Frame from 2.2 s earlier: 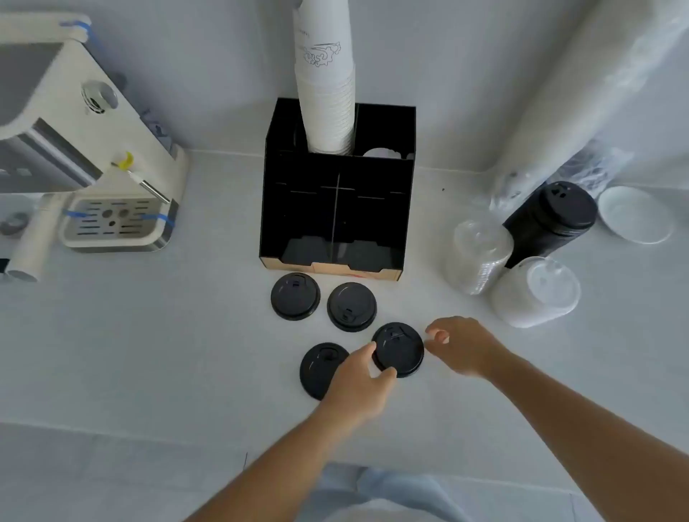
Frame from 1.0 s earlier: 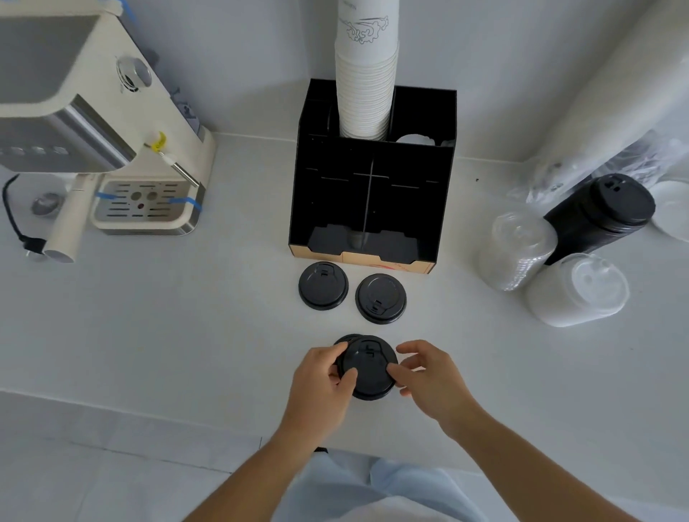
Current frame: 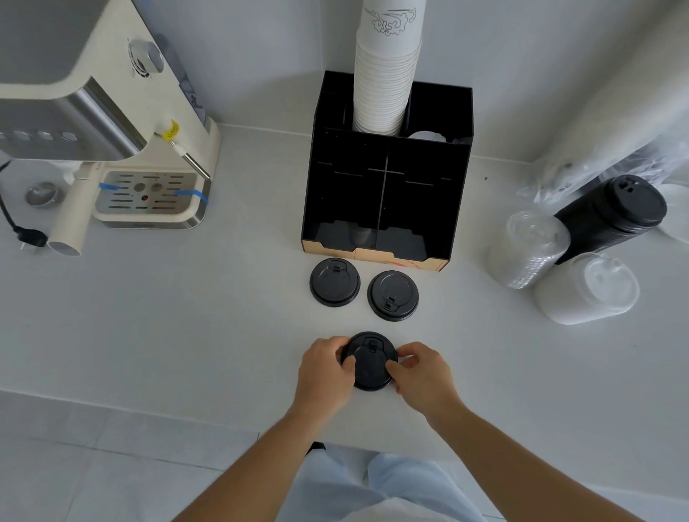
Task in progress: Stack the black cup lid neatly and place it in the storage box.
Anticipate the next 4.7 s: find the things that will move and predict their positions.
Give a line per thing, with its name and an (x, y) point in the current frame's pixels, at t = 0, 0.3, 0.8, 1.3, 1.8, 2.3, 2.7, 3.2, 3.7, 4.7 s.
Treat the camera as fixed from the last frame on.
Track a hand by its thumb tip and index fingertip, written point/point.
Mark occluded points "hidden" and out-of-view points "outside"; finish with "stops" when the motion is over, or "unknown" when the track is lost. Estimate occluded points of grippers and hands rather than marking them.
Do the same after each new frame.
black cup lid: (370, 361) (371, 361) (389, 343) (404, 304) (398, 316) (398, 306) (397, 311) (392, 311) (390, 321) (335, 280)
left hand: (352, 354)/(354, 342) (352, 354)/(349, 359) (372, 347)/(371, 342) (395, 323)/(386, 321) (381, 324)/(379, 319) (395, 325)/(383, 330) (393, 327)/(387, 337) (385, 322)/(378, 332) (375, 329)/(370, 353) (316, 270)/(313, 284)
right hand: (390, 362)/(393, 356) (390, 362)/(391, 357) (407, 330)/(406, 306) (413, 285)/(401, 276) (410, 301)/(408, 294) (403, 282)/(386, 277) (401, 287)/(383, 285) (392, 287)/(395, 298) (396, 300)/(395, 297) (353, 281)/(360, 279)

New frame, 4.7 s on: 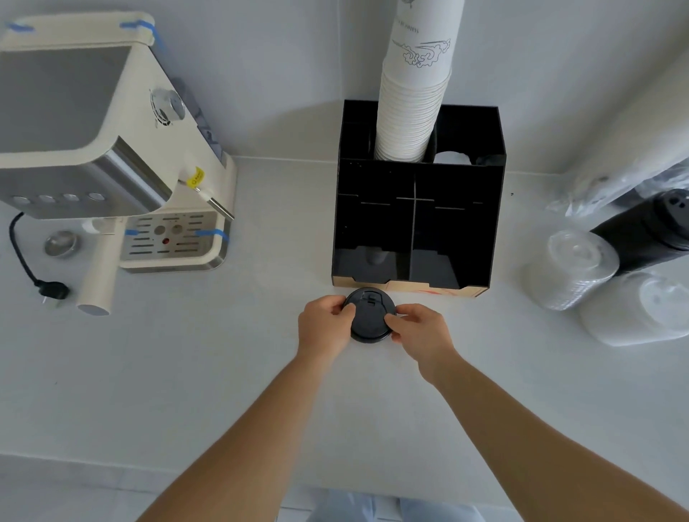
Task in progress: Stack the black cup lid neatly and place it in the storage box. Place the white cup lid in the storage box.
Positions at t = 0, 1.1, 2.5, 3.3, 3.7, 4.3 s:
black cup lid: (369, 314) (385, 322) (447, 256) stops
left hand: (349, 307)/(347, 321) (365, 328)/(369, 321) (455, 202)/(425, 222) (468, 194)/(435, 227) (457, 216)/(452, 235) (536, 259)/(547, 267)
right hand: (388, 315)/(394, 310) (409, 320)/(412, 312) (463, 266)/(456, 266) (482, 236)/(461, 256) (530, 246)/(501, 258) outside/(678, 286)

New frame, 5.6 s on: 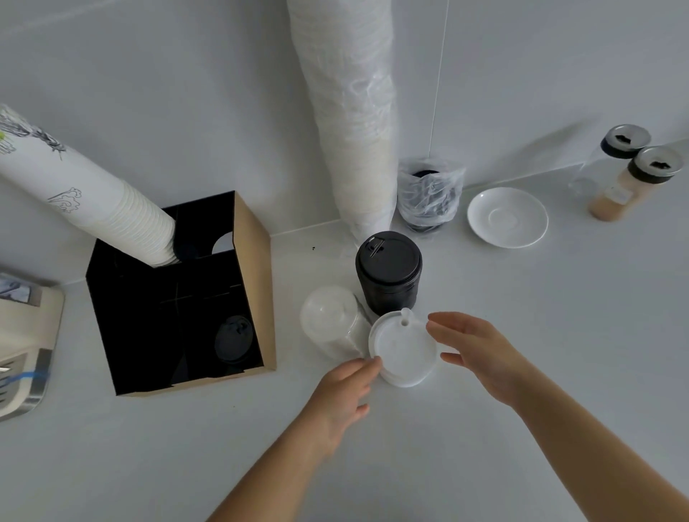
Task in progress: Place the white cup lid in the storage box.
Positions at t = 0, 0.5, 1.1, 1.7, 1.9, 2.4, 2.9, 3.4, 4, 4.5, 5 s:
stack of white cup lids: (404, 348) (403, 344) (395, 373) (284, 401) (235, 389) (153, 322) (156, 220) (171, 206) (196, 212) (206, 217) (205, 224)
left hand: (379, 357)/(378, 357) (383, 347)/(386, 341) (362, 379)/(372, 373) (244, 424)/(266, 406) (195, 408)/(220, 394) (107, 333)/(133, 322) (83, 209)/(145, 230) (141, 194)/(166, 220) (170, 197)/(181, 212) (177, 211)/(183, 219) (181, 234)/(191, 237)
right hand: (427, 325)/(424, 317) (422, 330)/(411, 329) (423, 360)/(405, 357) (311, 391)/(301, 376) (252, 382)/(249, 369) (151, 306)/(172, 302) (149, 191)/(163, 203) (159, 172)/(181, 177) (196, 187)/(195, 180) (198, 200)/(210, 193) (199, 202)/(212, 196)

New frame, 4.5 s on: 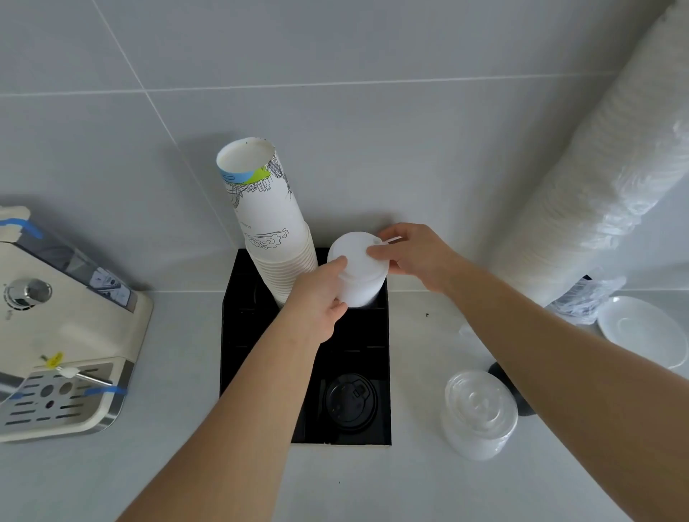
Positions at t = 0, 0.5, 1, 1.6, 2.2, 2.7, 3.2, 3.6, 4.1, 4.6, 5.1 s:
stack of translucent cup lids: (479, 414) (479, 414) (479, 414) (479, 414) (479, 414) (479, 414) (479, 414) (479, 414) (480, 414) (480, 419) (492, 451)
left hand: (346, 261)/(340, 268) (345, 285)/(341, 286) (351, 298)/(338, 282) (352, 309)/(349, 275) (355, 312)/(348, 274) (352, 370)/(355, 350) (418, 425)/(428, 420) (454, 418)/(455, 415) (464, 389)/(463, 382) (464, 399)/(470, 396) (469, 434)/(473, 433)
right hand: (367, 255)/(373, 248) (362, 255)/(369, 249) (368, 264)/(368, 254) (370, 271)/(366, 257) (377, 278)/(375, 253) (458, 354)/(453, 327) (613, 433)/(603, 438) (577, 442)/(574, 439) (510, 410)/(506, 401) (501, 426)/(500, 410) (516, 456)/(512, 436)

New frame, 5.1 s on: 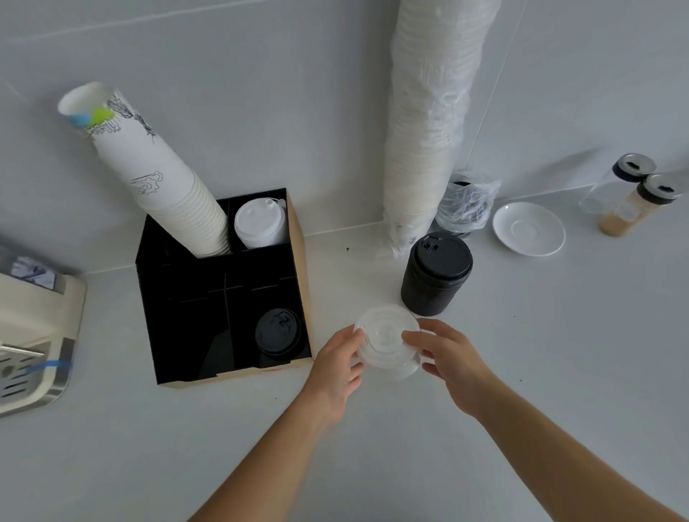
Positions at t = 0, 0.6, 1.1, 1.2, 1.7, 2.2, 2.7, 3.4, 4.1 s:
stack of translucent cup lids: (388, 340) (328, 365) (211, 379) (197, 380) (168, 347) (184, 334) (199, 338) (190, 337) (184, 337)
left hand: (363, 329)/(369, 328) (279, 366)/(293, 348) (145, 405)/(178, 370) (129, 407)/(165, 372) (129, 370)/(141, 364) (152, 345)/(176, 346) (168, 348)/(184, 352) (166, 371)/(164, 347) (150, 372)/(167, 360)
right hand: (401, 337)/(404, 326) (345, 367)/(340, 346) (224, 379)/(220, 359) (206, 378)/(201, 360) (170, 330)/(164, 321) (174, 326)/(167, 313) (181, 339)/(188, 312) (195, 364)/(193, 324) (182, 359)/(190, 337)

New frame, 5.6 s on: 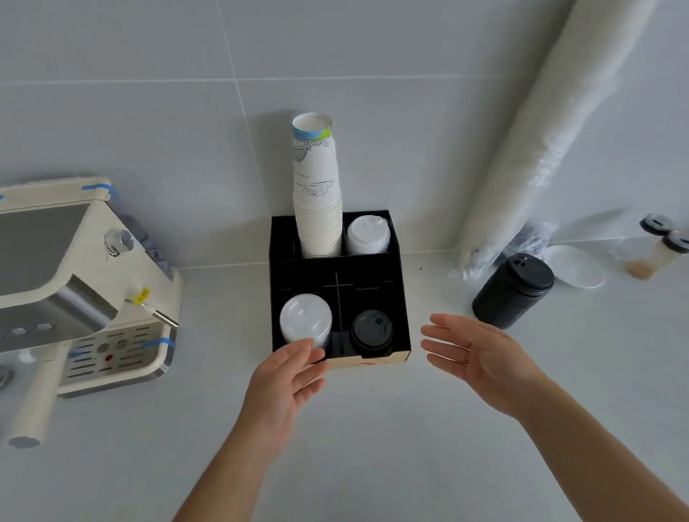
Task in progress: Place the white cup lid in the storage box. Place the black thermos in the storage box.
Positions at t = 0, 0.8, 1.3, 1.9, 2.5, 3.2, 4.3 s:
black thermos-like cylinder: (512, 291) (512, 291) (512, 291) (510, 288) (514, 288) (514, 299) (424, 316)
left hand: (306, 349)/(315, 345) (468, 331)/(471, 329) (529, 281)/(496, 291) (528, 269)/(506, 278) (485, 273)/(480, 300) (492, 296)/(496, 306) (376, 332)/(386, 336)
right hand: (448, 324)/(433, 323) (609, 301)/(592, 302) (556, 263)/(543, 259) (526, 273)/(513, 264) (538, 270)/(518, 267) (556, 277)/(521, 275) (460, 294)/(437, 285)

